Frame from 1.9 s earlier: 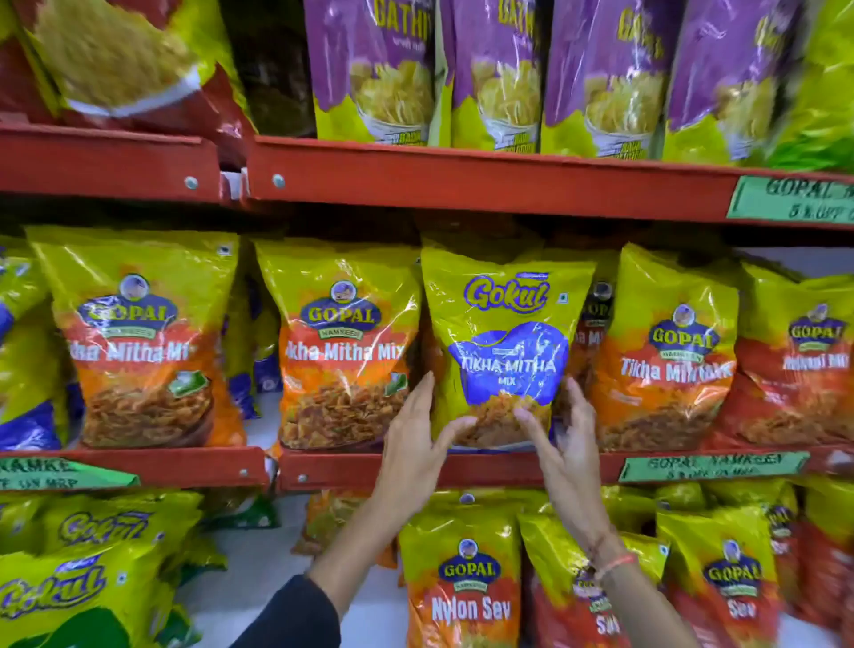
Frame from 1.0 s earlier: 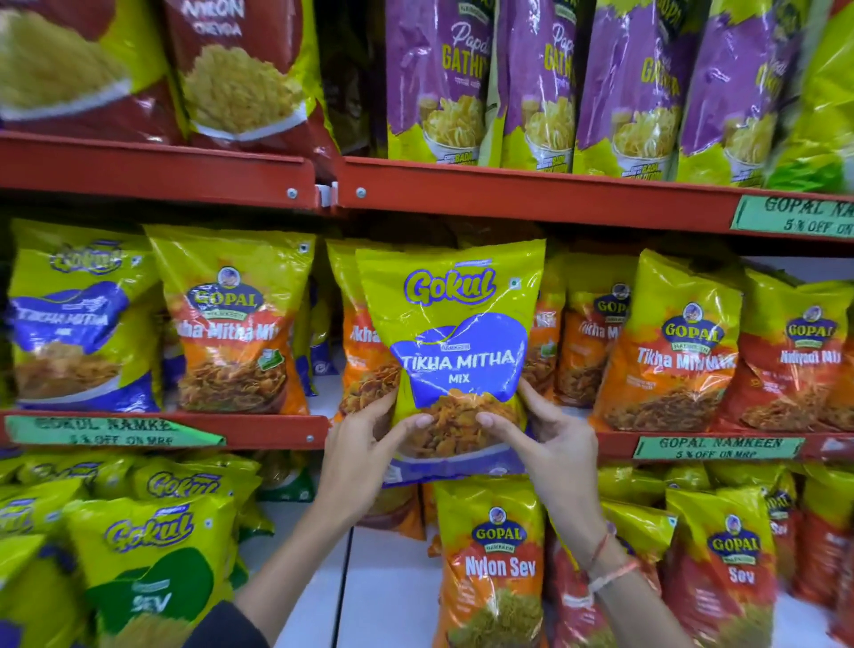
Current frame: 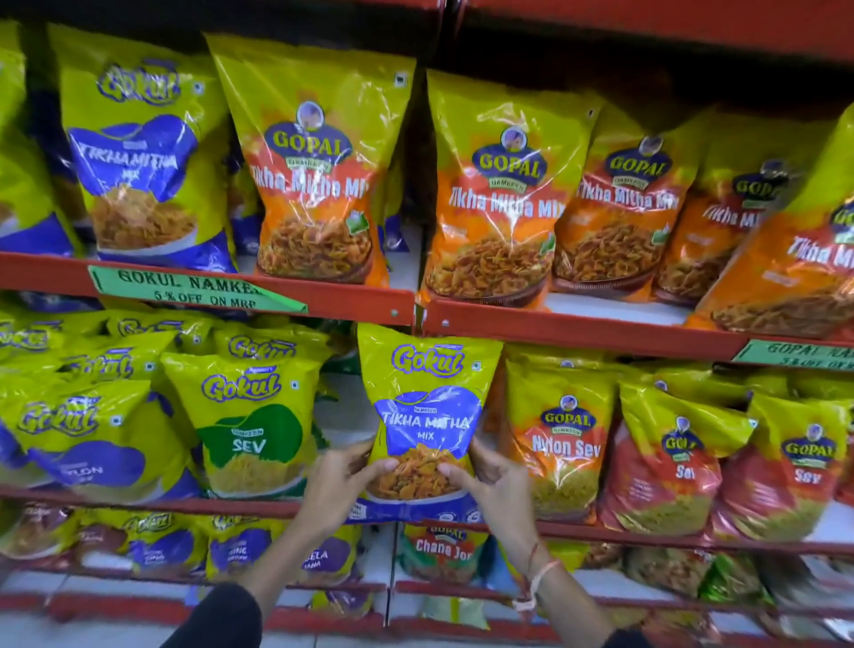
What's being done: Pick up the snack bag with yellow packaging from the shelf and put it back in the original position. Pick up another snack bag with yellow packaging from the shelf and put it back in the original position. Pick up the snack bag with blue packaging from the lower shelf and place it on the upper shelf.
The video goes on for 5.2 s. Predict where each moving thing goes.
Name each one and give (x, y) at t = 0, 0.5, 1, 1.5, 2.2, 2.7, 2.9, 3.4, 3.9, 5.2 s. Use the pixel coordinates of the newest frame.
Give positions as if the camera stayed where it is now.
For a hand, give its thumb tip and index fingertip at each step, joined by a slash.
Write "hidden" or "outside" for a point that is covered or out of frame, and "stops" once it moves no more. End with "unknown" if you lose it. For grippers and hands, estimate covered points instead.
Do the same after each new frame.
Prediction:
yellow and orange Gopal Tikha Mitha Mix bag: (314, 163) (314, 163) (314, 163) (314, 163) (299, 143) (411, 195) (479, 194) (679, 181) (658, 212) (661, 219)
left hand: (398, 459)/(395, 452) (408, 438)/(394, 462) (385, 389)/(387, 383) (288, 227)/(250, 200) (268, 244)/(244, 182) (364, 265)/(353, 231) (434, 273)/(417, 233) (643, 261)/(598, 210) (644, 264)/(589, 229) (476, 359)/(478, 364)
right hand: (441, 474)/(453, 434) (436, 442)/(437, 442) (416, 388)/(422, 379) (334, 244)/(388, 200) (312, 246)/(370, 185) (456, 291)/(486, 229) (520, 299)/(542, 238) (710, 281)/(738, 220) (684, 285)/(694, 242) (531, 366)/(526, 362)

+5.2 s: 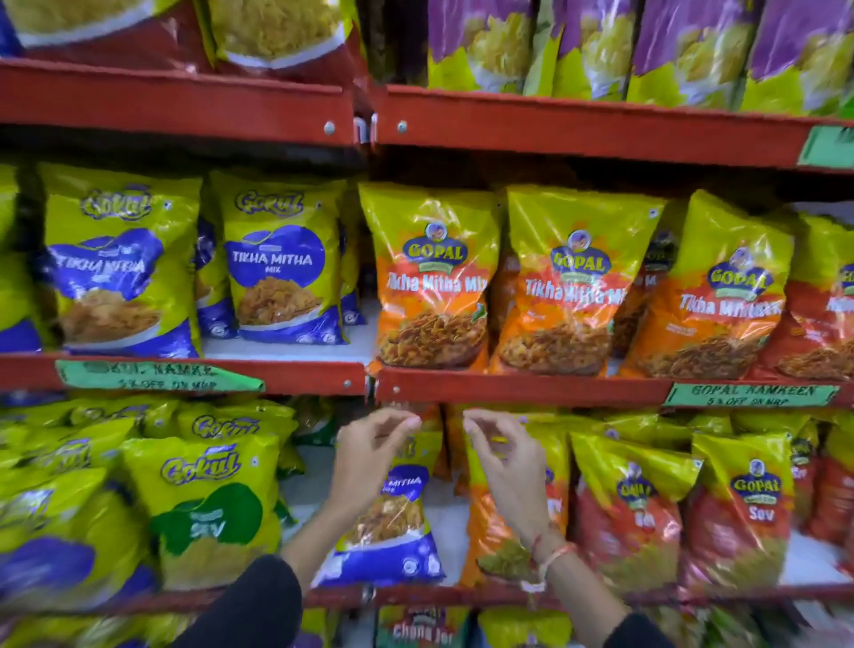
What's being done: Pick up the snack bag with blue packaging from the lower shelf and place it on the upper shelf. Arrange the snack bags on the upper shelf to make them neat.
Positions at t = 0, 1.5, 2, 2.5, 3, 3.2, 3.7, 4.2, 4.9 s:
yellow and blue Gokul Tikha Mitha Mix bag: (391, 505) (358, 503) (294, 470) (274, 278) (286, 282) (285, 281) (282, 284) (269, 286) (258, 280)
left hand: (417, 423)/(420, 428) (310, 533)/(310, 531) (217, 517)/(180, 540) (206, 337)/(197, 308) (239, 330)/(241, 304) (232, 326)/(235, 297) (196, 194)/(200, 183) (172, 187)/(175, 179) (239, 344)/(219, 297)
right hand: (470, 426)/(465, 423) (360, 545)/(370, 537) (279, 536)/(313, 517) (276, 346)/(287, 319) (281, 331)/(298, 319) (279, 324)/(306, 311) (352, 195)/(340, 193) (338, 200)/(331, 194) (290, 328)/(289, 300)

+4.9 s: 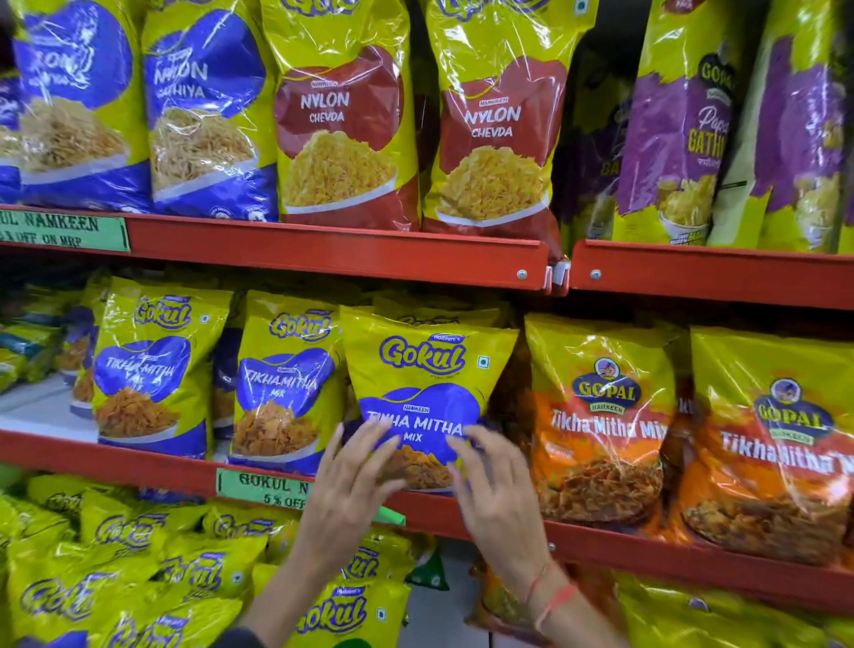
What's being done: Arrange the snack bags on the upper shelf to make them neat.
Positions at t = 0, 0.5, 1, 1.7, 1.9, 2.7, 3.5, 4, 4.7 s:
yellow and orange Gopal Tikha Mitha Mix bag: (600, 422) (600, 422) (600, 422) (600, 422) (600, 422) (600, 425) (600, 430) (595, 429) (571, 419)
left hand: (406, 478)/(396, 427) (403, 439)/(383, 420) (459, 426)/(450, 402) (709, 336)/(684, 325) (708, 329)/(689, 324) (549, 324)/(535, 314) (524, 323)/(530, 320) (571, 458)/(556, 401) (547, 435)/(512, 418)
right hand: (454, 464)/(458, 434) (448, 450)/(472, 432) (525, 436)/(529, 423) outside outside (693, 368)/(665, 334) (700, 325)/(689, 324) (645, 465)/(652, 419) (615, 455)/(642, 438)

